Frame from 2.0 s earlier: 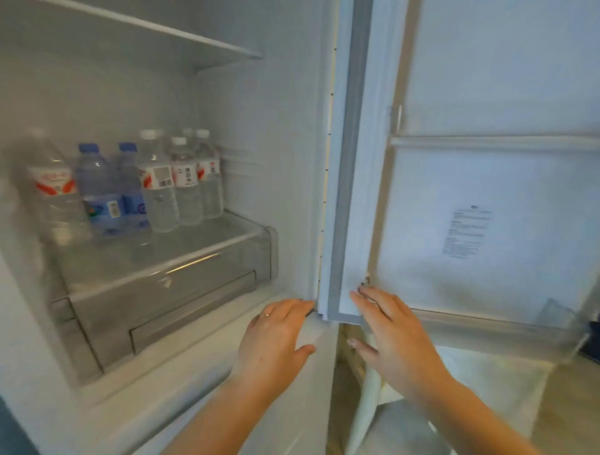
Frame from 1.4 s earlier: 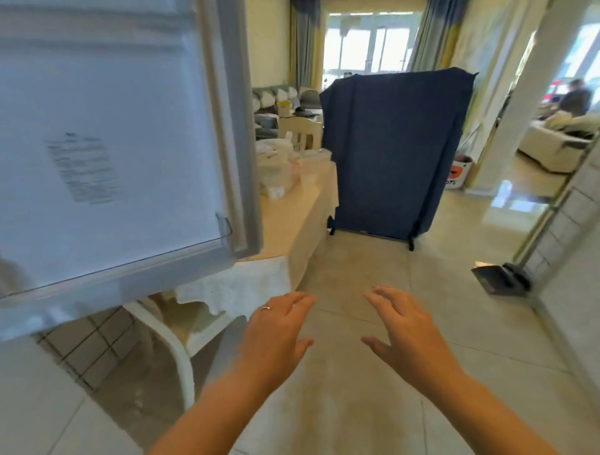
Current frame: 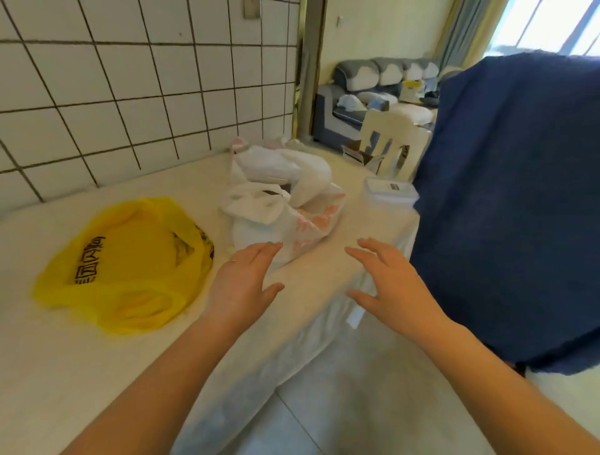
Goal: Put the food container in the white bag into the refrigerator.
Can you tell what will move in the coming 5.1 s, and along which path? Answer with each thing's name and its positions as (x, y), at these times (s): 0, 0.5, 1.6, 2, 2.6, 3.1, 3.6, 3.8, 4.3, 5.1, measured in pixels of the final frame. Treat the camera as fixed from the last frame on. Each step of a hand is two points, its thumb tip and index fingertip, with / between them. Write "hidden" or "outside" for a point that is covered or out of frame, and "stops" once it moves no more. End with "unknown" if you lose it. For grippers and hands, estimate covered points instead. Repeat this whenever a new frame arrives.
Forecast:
white plastic bag with red print: (281, 202) (281, 202) (295, 211) (305, 195) (301, 196) (295, 198) (290, 202) (285, 206) (290, 197) (290, 220)
left hand: (284, 284)/(278, 241) (295, 200)/(280, 174) (276, 205)/(273, 192) (291, 195)/(290, 198) (318, 218)/(304, 232) (288, 219)/(295, 216) (280, 230)/(280, 229) (283, 252)/(274, 256) (283, 241)/(275, 240) (261, 272)/(252, 248)
right hand: (345, 290)/(346, 245) (318, 201)/(307, 176) (315, 194)/(299, 192) (325, 173)/(320, 180) (325, 203)/(315, 209) (314, 222)/(298, 210) (320, 237)/(299, 229) (323, 244)/(302, 241) (279, 190)/(263, 191) (234, 225)/(220, 235)

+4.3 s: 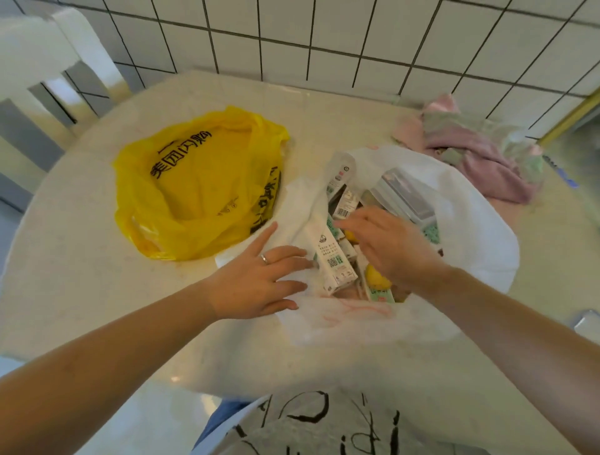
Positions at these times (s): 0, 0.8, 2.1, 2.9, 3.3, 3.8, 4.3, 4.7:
white plastic bag with red print: (375, 249) (363, 267) (352, 252) (366, 269) (363, 267) (373, 251) (377, 258) (386, 261)
left hand: (298, 301)/(300, 284) (262, 299)/(285, 260) (383, 152)/(387, 151) (364, 165)/(366, 172) (410, 132)/(415, 126) (471, 298)/(474, 264) (478, 329)/(495, 299) (492, 366)/(511, 336)
right hand: (357, 232)/(332, 215) (299, 216)/(278, 215) (434, 193)/(427, 188) (451, 220)/(439, 209) (469, 232)/(448, 214) (505, 267)/(497, 253) (493, 280)/(479, 262) (513, 326)/(495, 321)

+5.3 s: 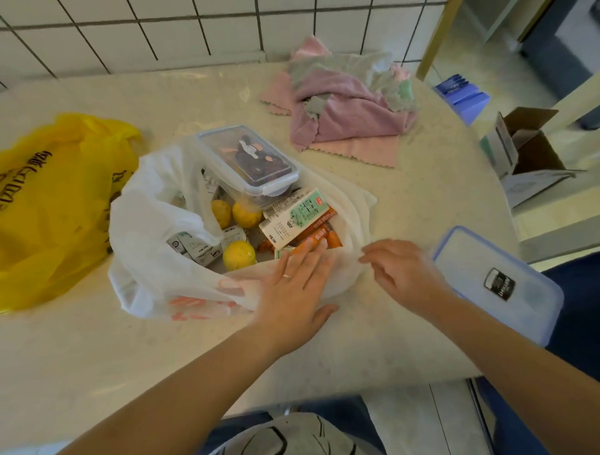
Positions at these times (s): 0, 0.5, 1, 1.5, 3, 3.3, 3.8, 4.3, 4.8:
white plastic bag with red print: (239, 239) (230, 248) stops
clear lidded food container of dark fruit: (247, 163) (248, 164) (246, 134) outside hidden hidden hidden hidden hidden
left hand: (336, 299)/(328, 252) (264, 179)/(220, 166) (236, 140)/(204, 128) outside unknown
right hand: (373, 264)/(360, 257) (275, 177)/(285, 152) (268, 149)/(279, 121) (90, 46)/outside unknown

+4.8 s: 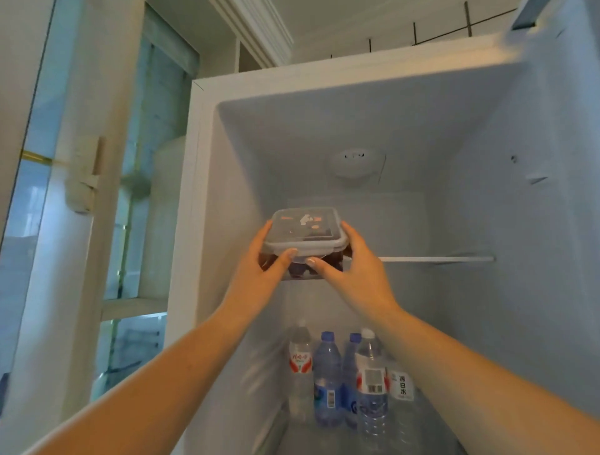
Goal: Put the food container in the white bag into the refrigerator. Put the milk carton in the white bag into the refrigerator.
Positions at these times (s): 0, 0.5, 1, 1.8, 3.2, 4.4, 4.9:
clear lidded food container of dark fruit: (306, 241) (300, 238) (299, 237) (293, 242) hidden hidden hidden
left hand: (292, 250)/(275, 217) (285, 224)/(260, 205) (315, 283)/(293, 238) (301, 297)/(283, 251) unknown
right hand: (305, 259)/(331, 218) (312, 230)/(329, 215) (314, 283)/(318, 242) (314, 293)/(311, 254) unknown

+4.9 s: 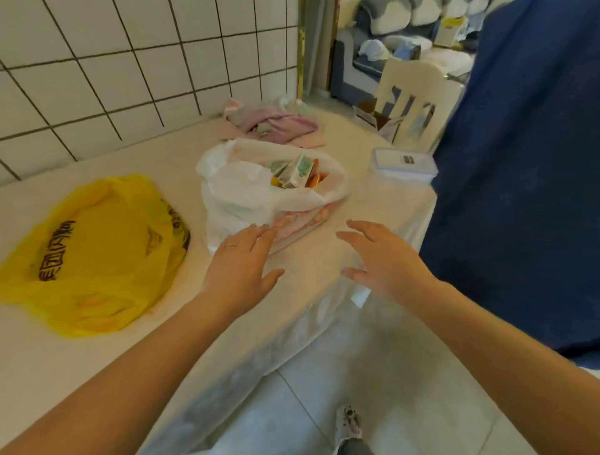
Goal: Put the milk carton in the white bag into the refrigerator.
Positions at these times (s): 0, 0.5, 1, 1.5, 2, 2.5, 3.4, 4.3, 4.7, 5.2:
white plastic bag with red print: (272, 192) (272, 192) (273, 190) (272, 191) (270, 188) (270, 208) (276, 198) stops
small white and green milk carton: hidden hidden hidden hidden (242, 207) (242, 207) (235, 205) (257, 180) (273, 173) (284, 161)
left hand: (283, 268)/(273, 224) (271, 196)/(254, 164) (258, 176)/(247, 168) (204, 226)/(213, 193) (230, 197)/(230, 172) (218, 222)/(207, 220) (233, 189)/(215, 183) (253, 162)/(230, 154) (277, 164)/(263, 152) (293, 148)/(275, 140)
right hand: (339, 267)/(336, 225) (316, 178)/(303, 156) (267, 183)/(253, 166) (231, 190)/(209, 168) (202, 176)/(194, 182) (205, 191)/(184, 187) (232, 195)/(225, 188) (256, 176)/(244, 152) (286, 163)/(273, 145) (305, 148)/(293, 154)

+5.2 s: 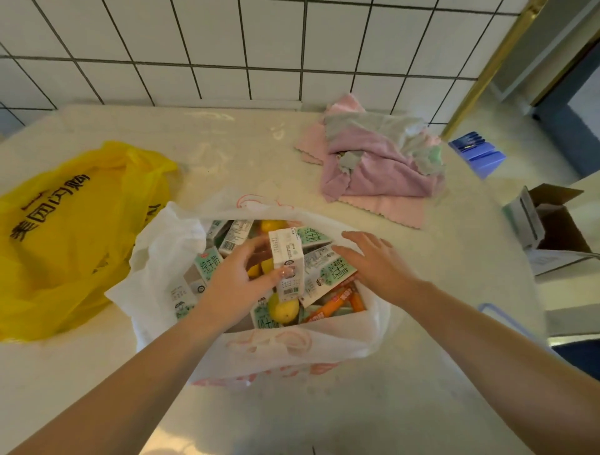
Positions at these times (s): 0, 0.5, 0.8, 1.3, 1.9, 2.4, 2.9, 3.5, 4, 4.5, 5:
small white and green milk carton: (288, 264) (279, 266) (236, 286) outside hidden hidden hidden hidden hidden outside outside
small white and green milk carton: (327, 276) (330, 273) (305, 273) outside hidden hidden hidden hidden hidden outside outside
left hand: (292, 269)/(280, 235) (285, 270)/(270, 237) (236, 298)/(218, 261) outside unknown
right hand: (338, 257)/(336, 238) (349, 282)/(333, 247) (291, 271)/(286, 230) outside unknown

